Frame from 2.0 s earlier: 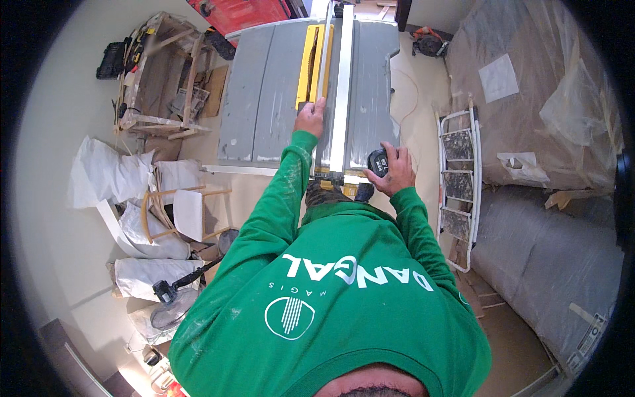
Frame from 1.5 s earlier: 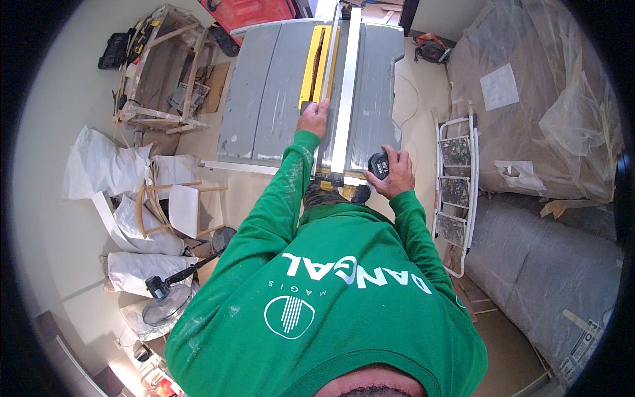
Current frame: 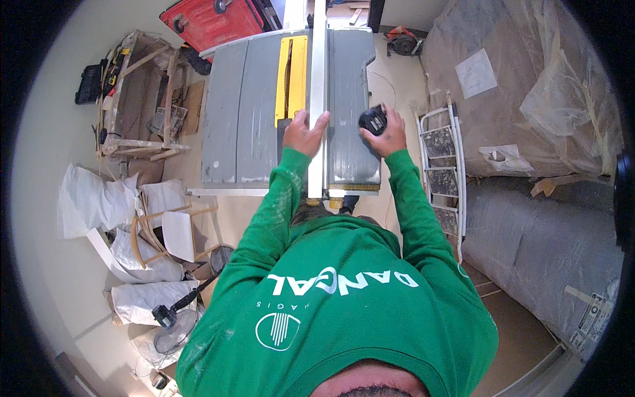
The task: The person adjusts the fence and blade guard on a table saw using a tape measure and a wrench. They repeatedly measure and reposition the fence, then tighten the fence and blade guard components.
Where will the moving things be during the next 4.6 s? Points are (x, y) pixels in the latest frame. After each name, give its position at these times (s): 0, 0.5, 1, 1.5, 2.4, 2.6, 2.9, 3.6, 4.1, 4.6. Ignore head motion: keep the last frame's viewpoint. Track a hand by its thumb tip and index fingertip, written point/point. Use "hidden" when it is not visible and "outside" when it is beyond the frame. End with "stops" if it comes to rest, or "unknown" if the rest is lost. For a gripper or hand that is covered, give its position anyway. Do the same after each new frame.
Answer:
black tape measure: (373, 120) (343, 56) (348, 51) stops
left hand: (323, 116)/(310, 125) (269, 186)/(274, 191) (276, 189)/(277, 192) (282, 175)/(283, 178) (267, 218)/(264, 222) (269, 223)/(266, 226) (261, 249)/(260, 251) (280, 238)/(280, 236) unknown
right hand: (363, 130)/(384, 103) (342, 67)/(350, 47) (369, 90)/(378, 73) (393, 155)/(386, 156) (373, 175)/(372, 174) (364, 192)/(367, 192) (327, 213)/(331, 210) (416, 152)/(408, 153) (413, 152)/(402, 152) (412, 165)/(402, 167)

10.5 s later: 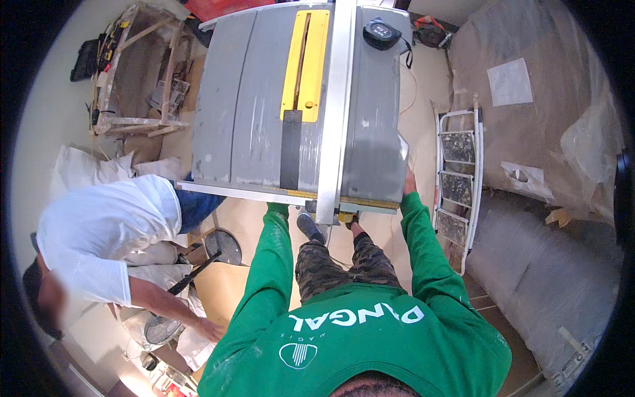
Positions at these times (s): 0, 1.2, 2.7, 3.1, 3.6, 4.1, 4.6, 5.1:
long thin gray strip: (337, 101) (311, 56) (355, 113) (357, 120) (348, 128) (344, 121) (354, 105) (372, 102)
right hand: (403, 162)/(392, 164) (394, 165)/(403, 155) (351, 137)/(362, 117) (341, 165)/(358, 140) (338, 153)/(351, 141) (331, 150)/(342, 135) (344, 142)/(355, 134) (363, 147)/(363, 139)

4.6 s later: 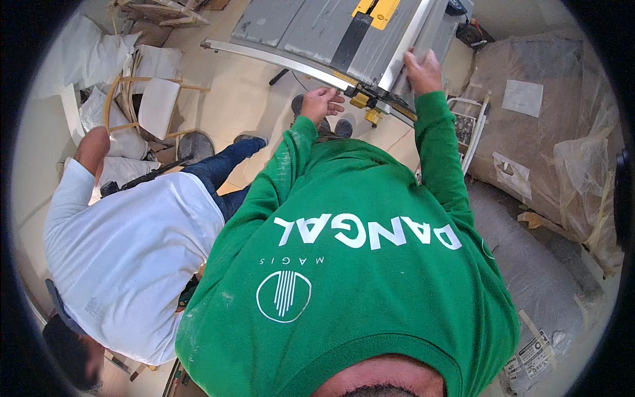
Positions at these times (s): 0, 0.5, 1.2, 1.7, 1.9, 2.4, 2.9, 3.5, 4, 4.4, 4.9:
long thin gray strip: (431, 28) (443, 34) (438, 39) (438, 27) (441, 26) (450, 32) (454, 39) (453, 41) (456, 28) (452, 14) (446, 16)
left hand: (333, 89)/(339, 94) (345, 94)/(354, 110) (353, 94)/(356, 109) (338, 59)/(341, 69) (362, 15)/(361, 24) outside outside outside (437, 19)/(419, 4) (432, 16)/(420, 1) (431, 14)/outside
right hand: (403, 53)/(410, 54) (415, 64)/(415, 60) (415, 65)/(411, 61) (402, 74)/(406, 68) (405, 77)/(411, 71) (408, 92)/(416, 83) (395, 81)/(413, 89) (408, 88)/(413, 90) (417, 88)/(422, 83) (415, 76)/(416, 68) (413, 70)/(415, 70)

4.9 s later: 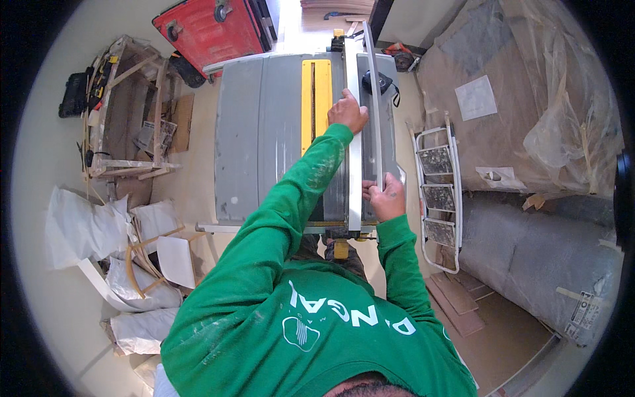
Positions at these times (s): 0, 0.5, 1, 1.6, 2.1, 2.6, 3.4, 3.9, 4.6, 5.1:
silver saw fence with yellow latches: (354, 129) (347, 127) (346, 131) (351, 149) (306, 151) (306, 123) (323, 127) (312, 131) (325, 136) (330, 143)
long thin gray strip: (377, 111) (376, 115) (374, 115) (379, 152) (353, 180) (310, 118) (339, 123) (330, 133) (338, 171) (349, 184)
left hand: (363, 108)/(343, 97) (361, 102)/(336, 101) (360, 108)/(345, 113) (365, 119)/(346, 115) (337, 136)/(324, 137) (316, 131)/(310, 130) (343, 164)/(330, 151) (338, 181)/(323, 176) (344, 215)/(325, 207) (348, 220)/(326, 209)
right hand: (373, 188)/(375, 188) (367, 177)/(375, 184) (365, 179)/(375, 186) (370, 179)/(379, 186) (368, 160)/(365, 163) (445, 213)/(436, 218) (448, 132)/(444, 137) (380, 53)/(374, 58) (327, 57)/(325, 66) (329, 63)/(324, 70)

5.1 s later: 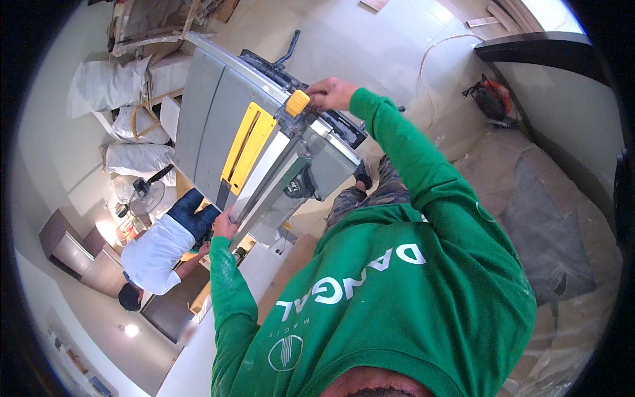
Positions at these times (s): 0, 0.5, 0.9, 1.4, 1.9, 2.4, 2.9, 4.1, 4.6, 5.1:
silver saw fence with yellow latches: (265, 167) (261, 169) (263, 172) (261, 173) (263, 173) (268, 176) (274, 164) (281, 143) (274, 148) (268, 154)
long thin gray strip: (271, 194) (266, 202) (268, 206) (265, 207) (268, 204) (288, 202) (295, 182) hidden hidden hidden
left hand: (237, 225)/(234, 205) (233, 228)/(230, 209) (238, 229)/(235, 207) (238, 225)/(235, 206) (230, 231)/(231, 210) (242, 221)/(241, 208) (247, 213)/(244, 199) (294, 130)/(272, 124) (290, 143)/(265, 133) (297, 142)/(277, 130)
right hand: (311, 96)/(304, 96) (306, 109)/(302, 103) (312, 95)/(303, 97) (301, 103)/(303, 110) (307, 106)/(306, 109) (313, 101)/(310, 104) (322, 93)/(321, 95) (427, 120)/(424, 119) (490, 116)/(488, 117) (477, 100)/(476, 101)

